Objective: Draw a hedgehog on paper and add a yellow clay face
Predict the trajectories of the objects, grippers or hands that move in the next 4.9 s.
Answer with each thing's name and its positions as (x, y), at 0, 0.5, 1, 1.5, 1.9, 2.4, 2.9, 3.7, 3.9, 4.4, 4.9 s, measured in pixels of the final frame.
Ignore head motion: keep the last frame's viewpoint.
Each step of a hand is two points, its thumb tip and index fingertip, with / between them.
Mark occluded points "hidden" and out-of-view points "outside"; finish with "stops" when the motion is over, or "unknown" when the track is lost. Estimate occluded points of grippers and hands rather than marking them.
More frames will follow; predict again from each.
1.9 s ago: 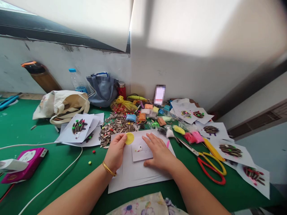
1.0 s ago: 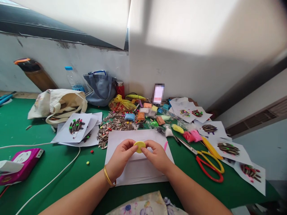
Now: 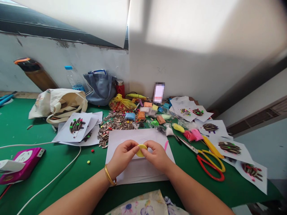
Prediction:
right hand: (142, 149)/(143, 151) (142, 148)/(142, 150) (142, 148)/(142, 152) (143, 148)/(141, 145) (142, 149)/(137, 145) (141, 149)/(141, 151) (141, 149)/(141, 149) (143, 147)/(141, 149) (142, 147)/(142, 151) (141, 149)/(141, 153) (141, 151)/(141, 154)

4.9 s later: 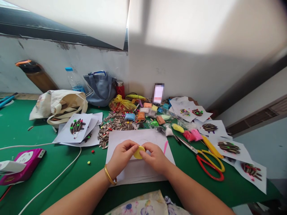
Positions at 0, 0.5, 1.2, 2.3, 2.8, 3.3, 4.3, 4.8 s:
right hand: (140, 151)/(141, 155) (142, 150)/(142, 154) (141, 151)/(142, 153) (143, 149)/(143, 152) (143, 149)/(143, 151) (143, 147)/(142, 148) (144, 148)/(143, 149) (142, 149)/(142, 151)

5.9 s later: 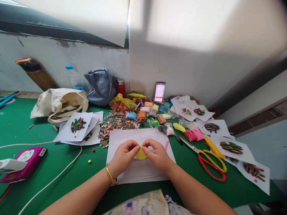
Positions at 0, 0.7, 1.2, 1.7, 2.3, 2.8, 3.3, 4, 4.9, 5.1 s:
yellow clay disc: (141, 153) (140, 151) (140, 150) (140, 150) (139, 146) (140, 147) (141, 147) (140, 150) (141, 148) (141, 147)

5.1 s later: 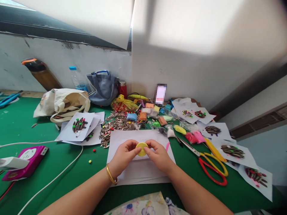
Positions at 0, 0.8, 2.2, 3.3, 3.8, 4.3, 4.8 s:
yellow clay disc: (142, 149) (142, 151) (136, 145) (136, 149) (138, 150) (139, 153) (139, 149)
scissors with red and yellow handles: (201, 156) (201, 156) (202, 157) (159, 163) (157, 165) (161, 166) (185, 156)
left hand: (143, 148)/(140, 147) (141, 148)/(143, 144) (139, 143)/(138, 141) (140, 146)/(140, 149) (141, 147)/(141, 150) (143, 150)/(142, 154) (144, 149)/(143, 149)
right hand: (145, 148)/(144, 148) (144, 147)/(142, 152) (212, 165)/(206, 155) (163, 185)/(155, 157) (158, 181)/(151, 162) (160, 180)/(155, 165) (184, 160)/(181, 148)

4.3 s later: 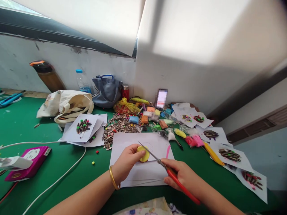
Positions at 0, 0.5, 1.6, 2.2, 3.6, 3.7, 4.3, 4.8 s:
yellow clay disc: (143, 154) (143, 151) (139, 145) (144, 154) (146, 156) (146, 156) (148, 150) (153, 142)
scissors with red and yellow handles: (165, 167) (186, 158) (198, 157) stops
left hand: (148, 151)/(146, 155) (148, 151)/(147, 151) (143, 145)/(140, 143) (148, 155)/(144, 140) (147, 151)/(145, 153) (147, 151)/(146, 152) (148, 153)/(145, 147) (142, 146)/(141, 140)
right hand: (163, 180)/(158, 166) (185, 162)/(182, 151) (156, 144)/(155, 146) (150, 150)/(148, 148) (147, 154)/(148, 156) (148, 153)/(148, 157) (149, 151)/(149, 150) (155, 143)/(154, 142)

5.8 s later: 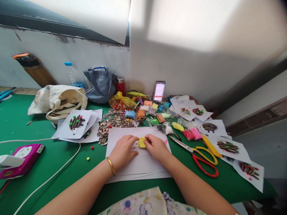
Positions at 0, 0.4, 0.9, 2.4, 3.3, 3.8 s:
left hand: (136, 152)/(140, 141) (136, 152)/(145, 146) stops
right hand: (146, 142)/(143, 141) (146, 140)/(142, 140) (148, 142)/(144, 137) (150, 146)/(143, 139) (155, 147)/(146, 141) (156, 147)/(148, 144)

